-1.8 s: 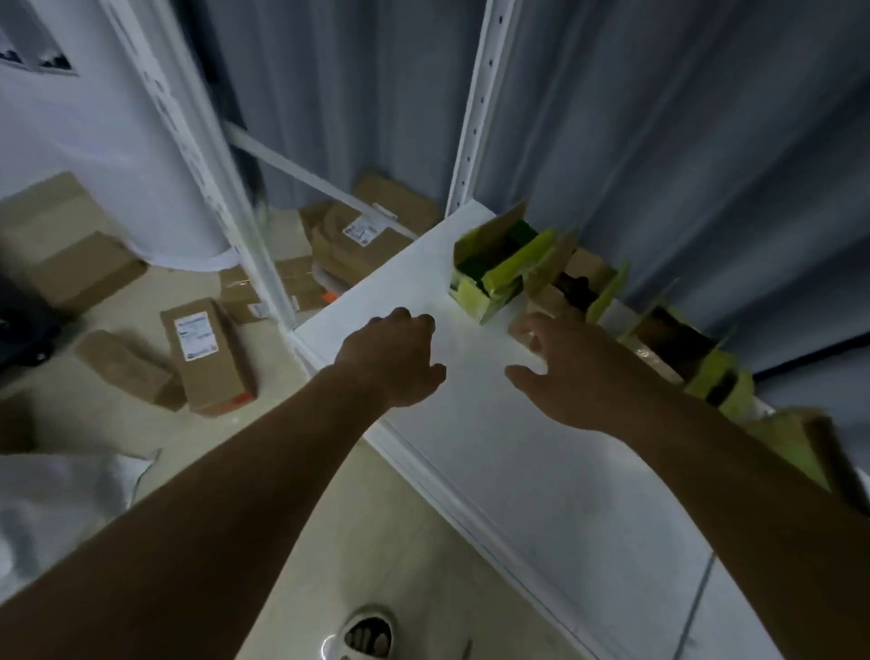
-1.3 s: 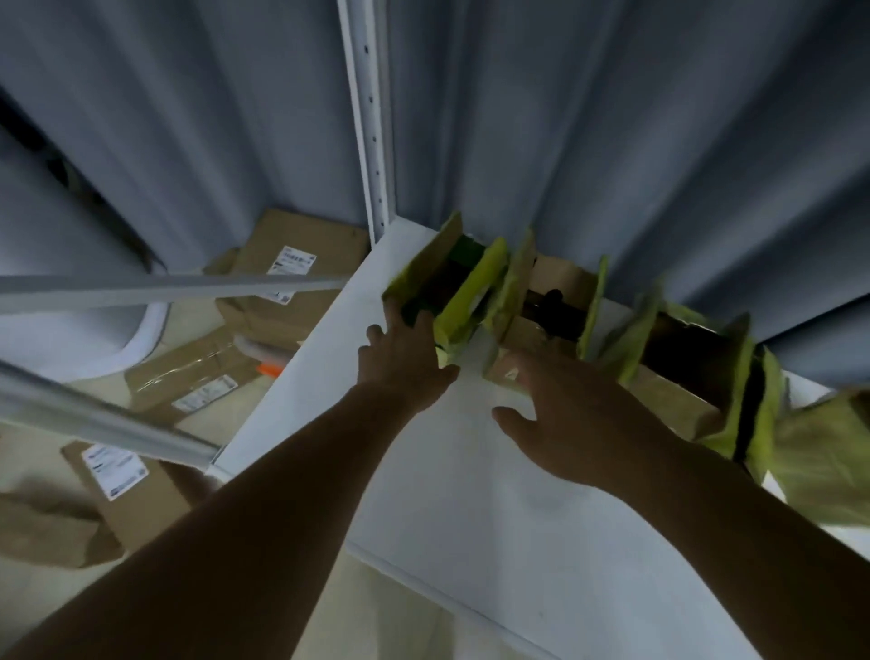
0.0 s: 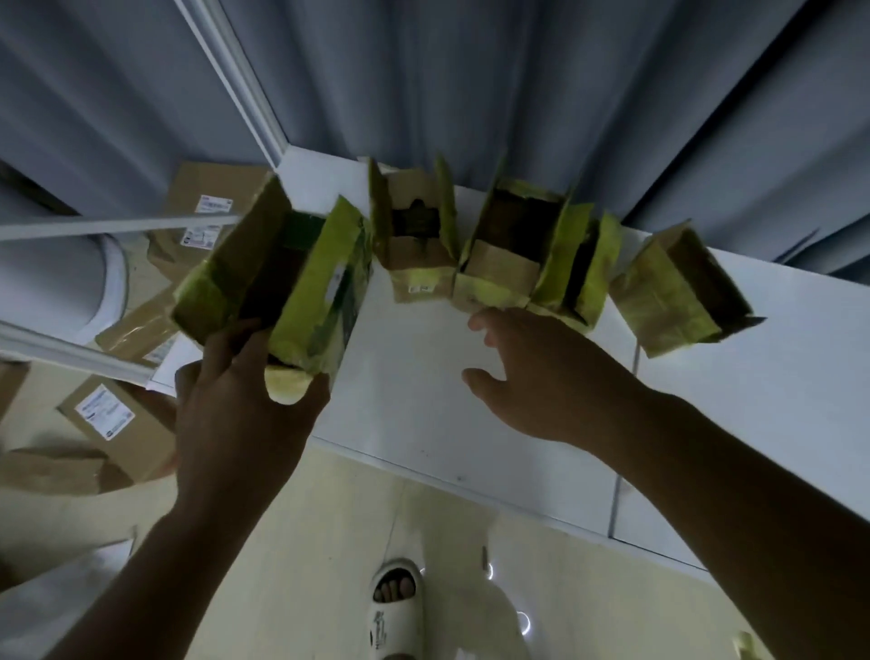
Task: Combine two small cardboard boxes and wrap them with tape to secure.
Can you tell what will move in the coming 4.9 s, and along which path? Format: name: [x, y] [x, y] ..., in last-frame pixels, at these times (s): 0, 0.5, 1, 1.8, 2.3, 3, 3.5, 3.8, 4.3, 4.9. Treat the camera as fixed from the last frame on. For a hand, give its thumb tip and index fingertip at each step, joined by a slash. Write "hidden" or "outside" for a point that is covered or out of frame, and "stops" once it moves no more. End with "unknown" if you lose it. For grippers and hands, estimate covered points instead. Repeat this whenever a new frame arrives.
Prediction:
narrow cardboard box covered in yellow tape: [283, 293] [273, 368] [260, 348] [273, 347] stops
blue and orange tape dispenser: hidden hidden hidden outside outside outside outside outside [806, 506] [476, 462]
left hand: [317, 383]/[283, 342] [313, 467]/[290, 449] [295, 427]/[246, 398] [429, 432]/[427, 383] [849, 550]/[829, 501] outside outside outside/[862, 516] [723, 526]/[707, 476] [372, 488]/[373, 446]
right hand: [460, 365]/[468, 313] [522, 442]/[528, 379] [352, 414]/[373, 369] [518, 418]/[539, 369] outside outside outside outside outside [472, 521]/[462, 439]

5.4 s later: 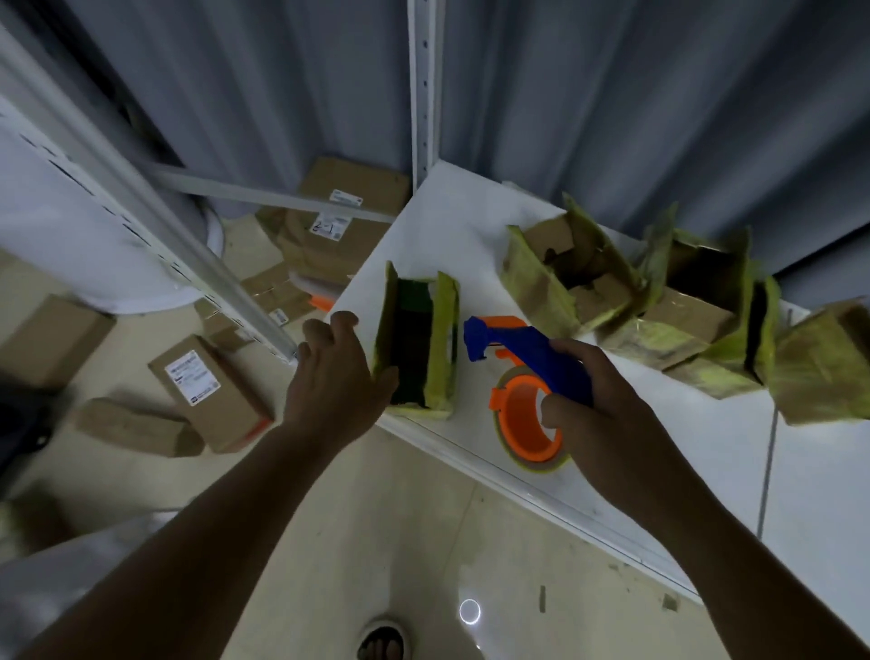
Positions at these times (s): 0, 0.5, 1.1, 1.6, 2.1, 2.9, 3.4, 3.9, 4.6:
narrow cardboard box covered in yellow tape: [419, 340] [430, 338] [446, 378] [450, 393] stops
blue and orange tape dispenser: [527, 385] [523, 362] [483, 333] [476, 347] [469, 344] [472, 333] stops
left hand: [399, 371]/[355, 322] [446, 377]/[412, 329] [481, 415]/[447, 362] [424, 329]/[432, 343] [441, 340]/[433, 340] [423, 327]/[426, 331] [434, 310]/[431, 311] [428, 304]/[429, 308] [426, 304]/[426, 305]
right hand: [541, 408]/[538, 342] [534, 372]/[529, 318] [489, 336]/[483, 290] [484, 358]/[473, 309] [479, 363]/[473, 304] [483, 362]/[485, 297] [484, 360]/[492, 300] [479, 358]/[494, 301] [468, 357]/[487, 306]

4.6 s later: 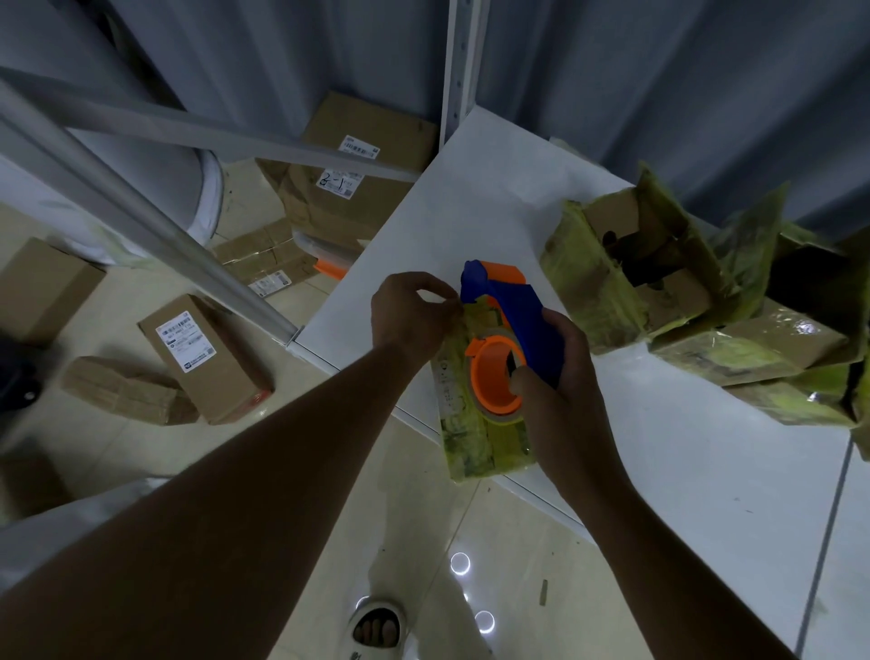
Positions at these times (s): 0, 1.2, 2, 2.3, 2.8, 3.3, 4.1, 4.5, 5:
narrow cardboard box covered in yellow tape: [472, 397] [464, 412] [468, 395] [467, 398] [476, 396] [478, 403] [483, 409] [493, 412] [490, 412]
blue and orange tape dispenser: [507, 336] [499, 365] [525, 429] [525, 445] [544, 495] [549, 552] [538, 600] [547, 626] [534, 647]
left hand: [454, 293]/[455, 295] [462, 337]/[469, 313] [473, 338]/[481, 313] [475, 355]/[483, 314] [485, 358]/[488, 319] [488, 382]/[490, 322] [502, 428]/[492, 329] [510, 442]/[497, 329] [501, 475]/[497, 332]
right hand: [510, 379]/[537, 309] [473, 398]/[522, 332] [548, 440]/[562, 393] [547, 459]/[573, 414] [557, 529]/[583, 478] [563, 597]/[584, 540] outside/[547, 632] outside outside

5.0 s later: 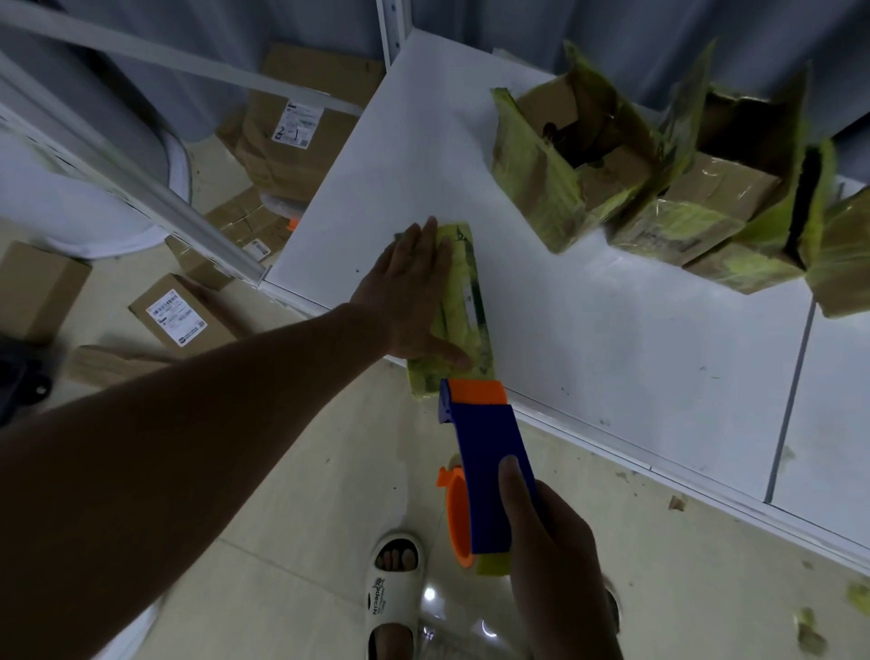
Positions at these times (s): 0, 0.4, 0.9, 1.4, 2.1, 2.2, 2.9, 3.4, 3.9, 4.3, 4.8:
narrow cardboard box covered in yellow tape: [450, 309] [445, 311] [445, 311] [444, 310] [444, 307] [444, 303] [441, 305] [442, 305] [438, 304] [453, 303] [470, 309]
blue and orange tape dispenser: [487, 472] [488, 494] [505, 528] [493, 504] [502, 532] [515, 509] [553, 472] [591, 491] [626, 509] [639, 513] [684, 502]
left hand: [466, 363]/[448, 233] [469, 365]/[472, 256] [471, 375]/[470, 259] [473, 386]/[470, 258] [473, 389]/[471, 271] [473, 393]/[473, 292] [477, 388]/[476, 292] [475, 392]/[491, 289] [462, 415]/[499, 294] [496, 397]/[496, 296] [562, 391]/[557, 394]
right hand: [517, 476]/[488, 491] [509, 496]/[496, 508] [525, 512]/[510, 535] [509, 462]/[496, 513] [516, 500]/[507, 560] [528, 487]/[518, 535] [582, 457]/[554, 481] [621, 478]/[593, 497] [663, 503]/[632, 519] [685, 509]/[650, 508] [766, 514]/[708, 485]

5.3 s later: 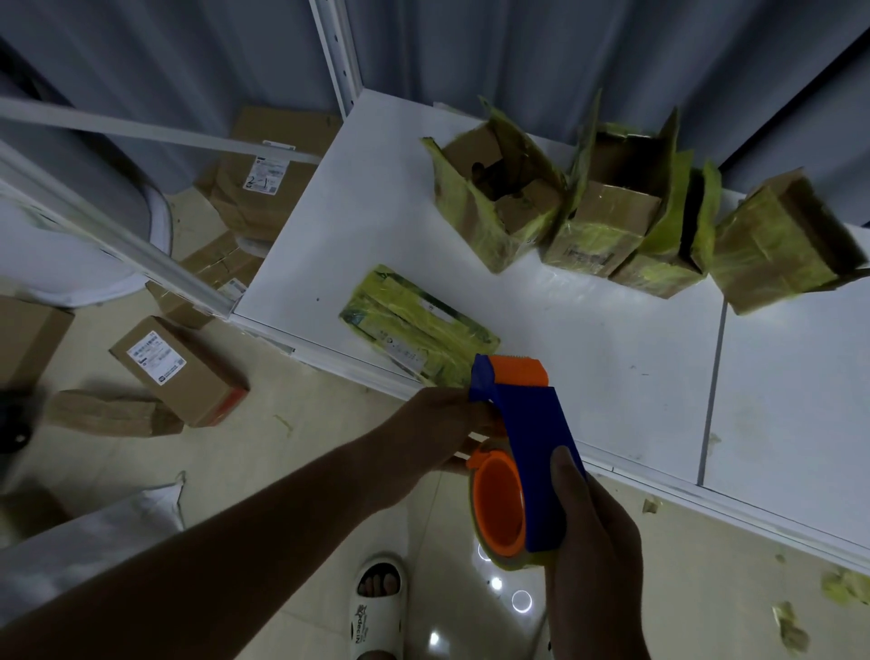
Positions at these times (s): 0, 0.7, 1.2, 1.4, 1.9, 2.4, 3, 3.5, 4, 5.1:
narrow cardboard box covered in yellow tape: [417, 329] [417, 329] [417, 329] [417, 329] [417, 329] [419, 333] [541, 362] hidden hidden hidden
blue and orange tape dispenser: [522, 459] [492, 416] [504, 418] [507, 420] [545, 425] [587, 432] outside hidden hidden hidden
left hand: [496, 414]/[510, 424] [477, 394]/[490, 403] [493, 385]/[490, 405] [489, 385]/[497, 397] [513, 396]/[513, 405] [414, 387]/[464, 301] [546, 477]/[635, 254] unknown
right hand: [558, 464]/[537, 446] [524, 444]/[499, 419] [539, 437]/[508, 418] [545, 438]/[517, 415] [585, 438]/[559, 419] [638, 449]/[598, 430] unknown

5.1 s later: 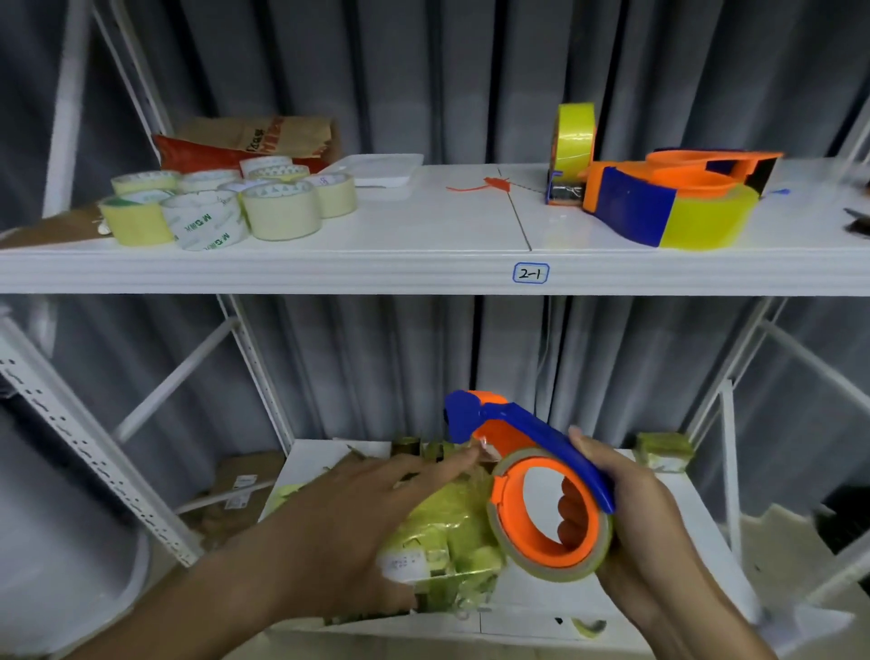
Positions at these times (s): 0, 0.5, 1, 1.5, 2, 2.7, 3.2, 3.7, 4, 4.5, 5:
narrow cardboard box covered in yellow tape: [408, 538] [420, 341] [429, 189] [436, 197] stops
blue and orange tape dispenser: [536, 483] [561, 308] [592, 97] [535, 134] [517, 104] [528, 113] [515, 128] [541, 95] [537, 104] [541, 111] [537, 139]

